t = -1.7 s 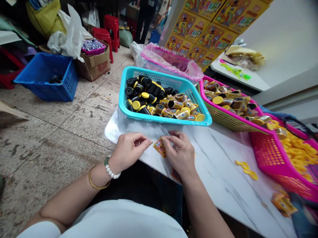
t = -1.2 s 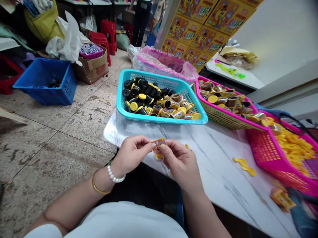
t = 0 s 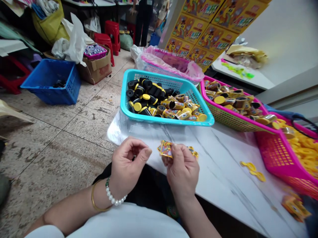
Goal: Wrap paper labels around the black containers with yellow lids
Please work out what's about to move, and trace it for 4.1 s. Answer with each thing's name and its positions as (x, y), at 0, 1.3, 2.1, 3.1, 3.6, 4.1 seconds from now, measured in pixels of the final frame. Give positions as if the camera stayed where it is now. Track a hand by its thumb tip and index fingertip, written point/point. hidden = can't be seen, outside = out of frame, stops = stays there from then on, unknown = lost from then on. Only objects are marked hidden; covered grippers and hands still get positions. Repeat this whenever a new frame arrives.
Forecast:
yellow printed label: (167, 149) (157, 145) (153, 130) (153, 135) (215, 62) (203, 84)
black container with yellow lid: hidden hidden hidden (153, 107) (225, 77) (221, 79)
left hand: (151, 147)/(148, 148) (156, 144)/(151, 147) (140, 129)/(137, 131) (157, 133)/(152, 138) (223, 61)/(204, 69) (208, 80)/(195, 85)
right hand: (174, 144)/(169, 157) (161, 149)/(159, 154) (157, 132)/(158, 139) (147, 108)/(153, 108) (230, 75)/(223, 71) (223, 77)/(221, 77)

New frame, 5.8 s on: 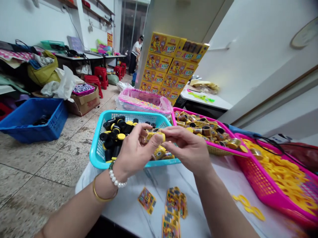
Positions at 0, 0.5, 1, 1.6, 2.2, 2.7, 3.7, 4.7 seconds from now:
yellow printed label: (153, 137) (156, 137) (163, 147) (154, 156) (154, 143) (156, 141) (161, 145) (163, 139)
black container with yellow lid: (157, 137) (157, 137) (164, 148) (156, 158) (156, 144) (157, 141) (162, 145) (164, 139)
left hand: (162, 134)/(157, 132) (164, 140)/(158, 136) (164, 133)/(160, 147) (155, 135)/(153, 147) (162, 133)/(154, 140) (154, 131)/(153, 138) (175, 151)/(172, 149) (194, 210)/(189, 186)
right hand: (162, 142)/(162, 132) (161, 144)/(162, 137) (168, 151)/(169, 144) (160, 162)/(155, 165) (153, 151)/(156, 138) (161, 149)/(160, 142) (173, 147)/(169, 144) (163, 142)/(166, 134)

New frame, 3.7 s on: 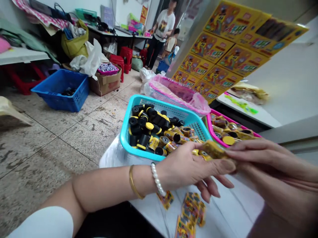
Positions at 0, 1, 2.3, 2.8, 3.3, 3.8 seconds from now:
yellow printed label: (215, 151) (199, 142) hidden hidden hidden hidden
black container with yellow lid: (217, 151) (200, 142) hidden hidden hidden hidden
yellow printed label: (166, 199) hidden (168, 198) (168, 198) (169, 219) (170, 223)
black container with yellow lid: hidden hidden (210, 208) (185, 188) (187, 194) (187, 194)
left hand: (267, 170)/(227, 159) (237, 236)/(229, 204) (164, 188)/(163, 183) (161, 185)/(165, 191) (159, 197)/(161, 203) (162, 217)/(161, 222)
right hand: (230, 157)/(229, 154) (199, 145)/(204, 136) (203, 207)/(193, 191) (181, 190)/(181, 178) (154, 230)/(156, 213) (174, 217)/(170, 226)

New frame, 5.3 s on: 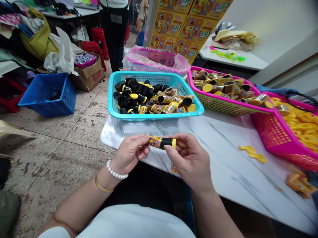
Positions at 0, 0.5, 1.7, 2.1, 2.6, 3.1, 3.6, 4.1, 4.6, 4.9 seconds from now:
yellow printed label: (155, 141) (152, 144) (166, 136) (165, 138) (168, 119) hidden hidden hidden hidden hidden
black container with yellow lid: (167, 143) (158, 146) (169, 137) (166, 139) (169, 121) hidden hidden hidden hidden hidden
black container with yellow lid: hidden hidden hidden hidden hidden hidden hidden hidden (140, 92) (152, 141)
left hand: (155, 137)/(153, 144) (161, 147)/(158, 139) (173, 126)/(167, 137) (169, 123)/(166, 140) (162, 115)/(168, 135) (175, 135)/(167, 143) (177, 140)/(166, 144) (175, 143)/(167, 146) (157, 129)/(153, 130) (157, 150)/(153, 142)
right hand: (165, 145)/(169, 139) (161, 153)/(162, 139) (170, 147)/(169, 130) (169, 139)/(169, 134) (175, 128)/(170, 119) (131, 114)/(141, 113) (131, 111)/(137, 110) (130, 117)/(135, 112) (142, 106)/(142, 103) (157, 151)/(153, 137)

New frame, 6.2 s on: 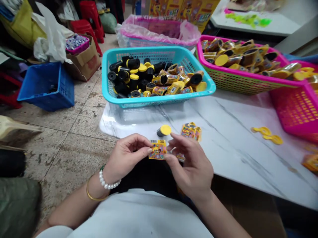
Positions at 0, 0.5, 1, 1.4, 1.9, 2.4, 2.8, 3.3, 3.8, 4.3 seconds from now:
yellow printed label: (158, 150) (158, 150) (160, 148) (159, 145) (151, 147) (139, 136) (151, 128) (152, 127) (161, 126) (150, 137)
black container with yellow lid: (164, 131) (164, 131) (164, 131) (164, 131) (164, 131) (164, 131) (173, 122) (168, 123) (169, 127) (154, 138)
left hand: (155, 148)/(152, 147) (146, 151)/(147, 153) (143, 146)/(138, 143) (145, 147)/(142, 148) (147, 149)/(146, 149) (140, 137)/(137, 141) (149, 127)/(145, 129) (150, 124)/(145, 128) (149, 122)/(149, 119) (165, 143)/(162, 135)
right hand: (165, 151)/(166, 138) (161, 145)/(162, 163) (161, 147)/(163, 162) (159, 145)/(164, 162) (153, 149)/(158, 166) (159, 136)/(157, 125) (179, 120)/(174, 113) (170, 120)/(170, 119) (166, 133)/(172, 122) (163, 142)/(157, 136)

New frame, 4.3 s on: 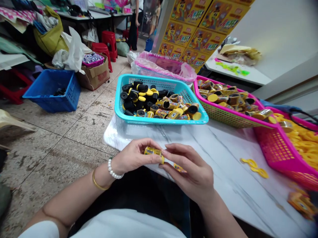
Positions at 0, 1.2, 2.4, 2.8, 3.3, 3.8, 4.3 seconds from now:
yellow printed label: (153, 153) (154, 145) hidden hidden hidden hidden hidden
black container with yellow lid: (156, 155) (154, 148) hidden hidden hidden hidden hidden
bunch of black containers with yellow lids: hidden hidden hidden (129, 106) (134, 94) (168, 140) (169, 140)
left hand: (167, 161)/(163, 154) (160, 129)/(157, 142) (166, 141)/(162, 141) (166, 138)/(160, 138) (166, 138)/(161, 140) (156, 140)/(156, 134) (156, 142)/(158, 134)
right hand: (164, 161)/(160, 154) (159, 148)/(154, 146) (128, 115)/(123, 102) (132, 111)/(121, 101) (135, 101)/(129, 94) (168, 146)/(162, 141) (179, 149)/(180, 130)

